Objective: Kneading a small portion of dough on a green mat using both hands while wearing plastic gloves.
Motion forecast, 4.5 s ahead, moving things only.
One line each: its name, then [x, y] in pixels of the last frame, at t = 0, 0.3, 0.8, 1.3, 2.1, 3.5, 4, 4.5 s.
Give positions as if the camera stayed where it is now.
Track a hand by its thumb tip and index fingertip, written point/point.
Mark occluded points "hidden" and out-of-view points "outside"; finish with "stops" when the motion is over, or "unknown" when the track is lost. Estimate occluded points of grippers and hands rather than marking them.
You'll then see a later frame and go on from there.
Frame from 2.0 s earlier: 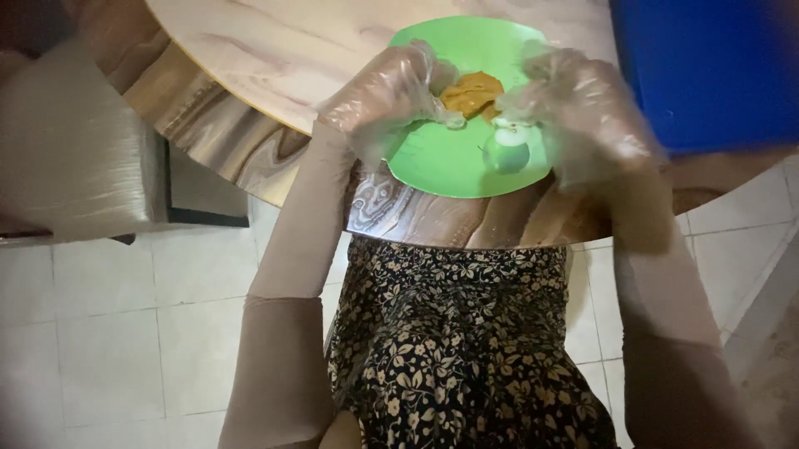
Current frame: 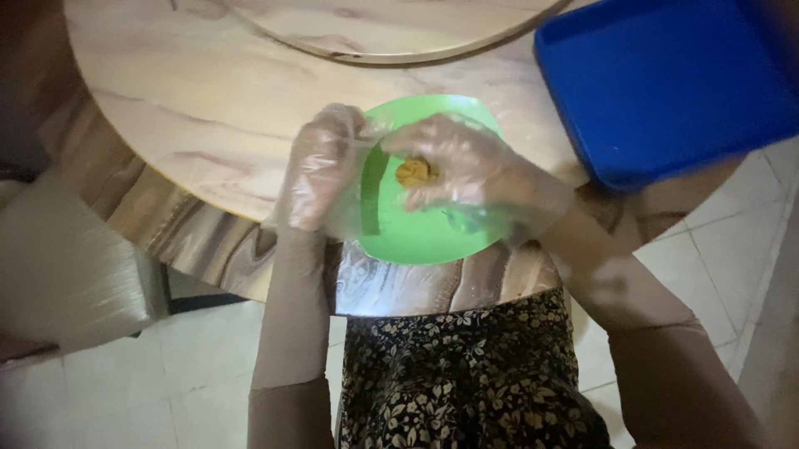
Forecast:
orange-brown dough lump: [416, 172] [410, 178] [425, 171] [425, 184] [429, 175] [431, 161] [428, 160] [413, 171]
left hand: [374, 141]/[371, 138] [380, 149]/[378, 143] [381, 156]/[392, 143] [421, 196]/[418, 152] [416, 192]/[429, 153] [427, 190]/[408, 167] [431, 190]/[424, 166] [424, 175]/[419, 163]
right hand: [405, 210]/[374, 144] [412, 195]/[394, 162] [422, 167]/[396, 138] [496, 173]/[438, 117] [590, 171]/[449, 150] [443, 192]/[415, 123] [445, 171]/[417, 165] [459, 223]/[435, 147]

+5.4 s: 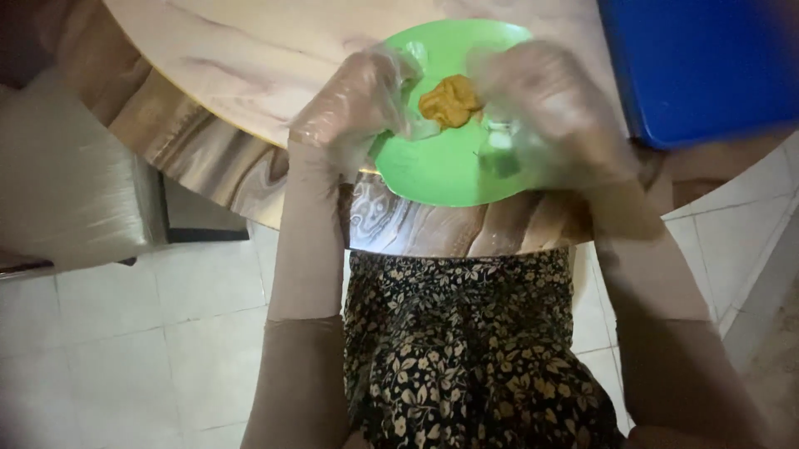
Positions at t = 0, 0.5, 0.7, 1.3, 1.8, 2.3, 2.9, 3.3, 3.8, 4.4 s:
orange-brown dough lump: [451, 101] [451, 97] [471, 96] [466, 100] [451, 91] [463, 98] [475, 106] [459, 98] [471, 91] [459, 82]
left hand: [409, 115]/[426, 79] [399, 136]/[423, 90] [419, 133]/[419, 73] [399, 135]/[396, 106] [407, 139]/[411, 116] [391, 157]/[402, 140] [411, 149]/[399, 111] [409, 145]/[403, 103] [417, 144]/[409, 102] [430, 147]/[425, 90]
right hand: [467, 104]/[464, 102] [432, 88]/[439, 109] [491, 82]/[473, 69] [469, 139]/[472, 42] [479, 81]/[453, 48] [452, 97]/[441, 74] [501, 122]/[484, 78] [442, 129]/[456, 47] [454, 95]/[468, 41] [454, 136]/[459, 99]

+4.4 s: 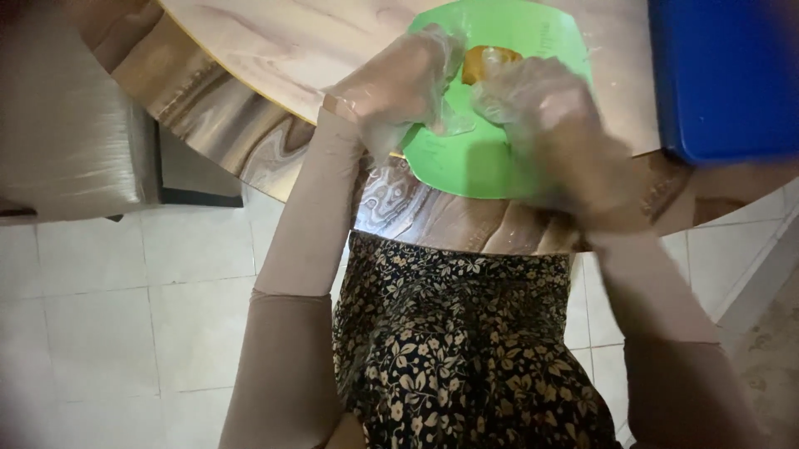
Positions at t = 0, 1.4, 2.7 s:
orange-brown dough lump: [488, 66] [489, 86] [485, 92]
left hand: [443, 133]/[444, 72] [526, 80]/[495, 69] [464, 60]/[469, 70]
right hand: [475, 125]/[484, 85] [639, 31]/outside [472, 102]/[464, 57]

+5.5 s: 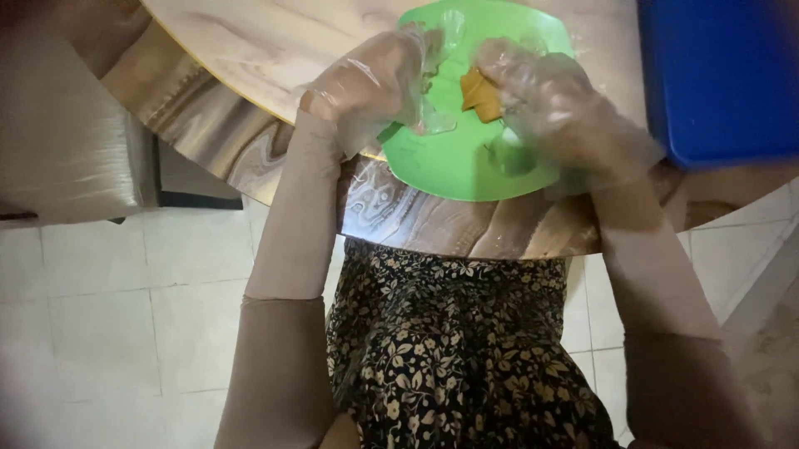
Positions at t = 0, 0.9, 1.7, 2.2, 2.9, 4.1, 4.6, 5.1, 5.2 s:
orange-brown dough lump: [482, 94] [484, 64] [465, 76] [478, 77] [504, 81] [495, 80] [504, 85] [496, 67] [489, 76]
left hand: [423, 129]/[437, 51] [425, 127]/[444, 38] [428, 133]/[448, 42] [462, 116]/[450, 38] [468, 117]/[457, 64] [494, 89]/[464, 70] [469, 49]/[462, 61] [456, 19]/[433, 33] [458, 35]/[435, 42]
right hand: [501, 107]/[500, 60] [468, 87]/[476, 13] [481, 103]/[480, 94] [506, 99]/[477, 26] [502, 16]/[453, 25] [583, 17]/[557, 19] [645, 121]/[536, 43] [640, 97]/[543, 1] [657, 85]/outside

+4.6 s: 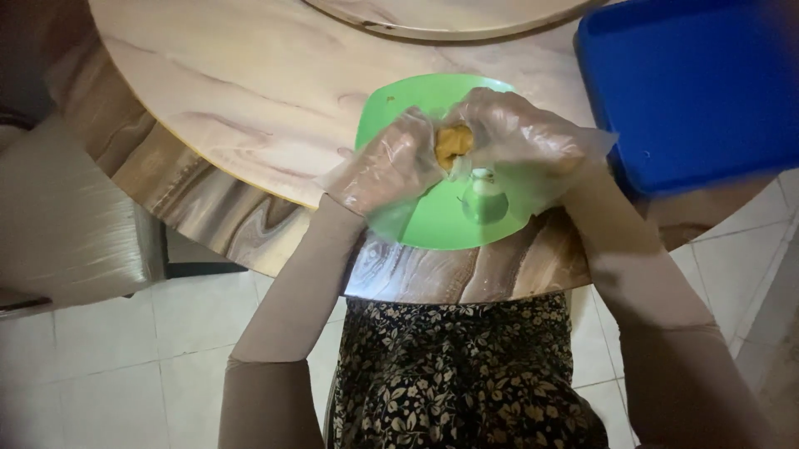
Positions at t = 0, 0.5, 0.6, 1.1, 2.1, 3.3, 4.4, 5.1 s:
orange-brown dough lump: [453, 145] [441, 132] [436, 140] [434, 144] [429, 149] [441, 146] [443, 149] [433, 154]
left hand: [423, 119]/[419, 128] [407, 98]/[390, 111] [413, 109]/[393, 117] [479, 153]/[470, 145] [391, 95]/[389, 109] [378, 132]/[392, 133] [396, 135]/[402, 117] [389, 150]/[398, 121]
right hand: [568, 162]/[465, 113] [555, 144]/[453, 88] [559, 136]/[459, 69] [502, 25]/[448, 31] [426, 172]/[394, 117] [449, 91]/[425, 80] [450, 138]/[472, 135] [426, 160]/[416, 117]

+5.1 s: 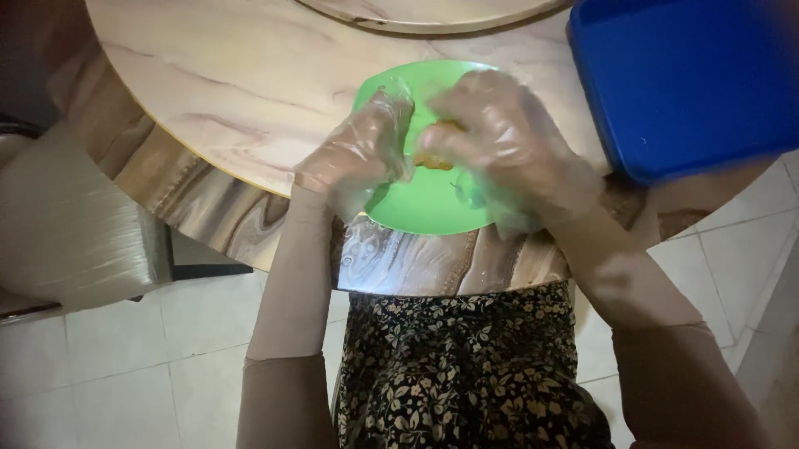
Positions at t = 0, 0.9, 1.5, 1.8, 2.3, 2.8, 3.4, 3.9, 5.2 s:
orange-brown dough lump: [438, 146] [437, 161] [431, 138] [431, 138] [432, 140] [425, 163] [450, 119] hidden [440, 148]
left hand: [392, 144]/[400, 114] [381, 157]/[410, 98] [380, 160]/[411, 104] [386, 164]/[404, 118] [402, 167]/[402, 131] [393, 166]/[406, 115] [409, 176]/[406, 117] [410, 181]/[404, 122] [406, 171]/[415, 117]
right hand: [431, 153]/[420, 109] [440, 177]/[417, 144] [424, 155]/[408, 91] [438, 170]/[424, 84] [455, 169]/[454, 122] [416, 177]/[414, 144] [448, 88]/[434, 86] [423, 138]/[412, 110] [532, 152]/[457, 101]

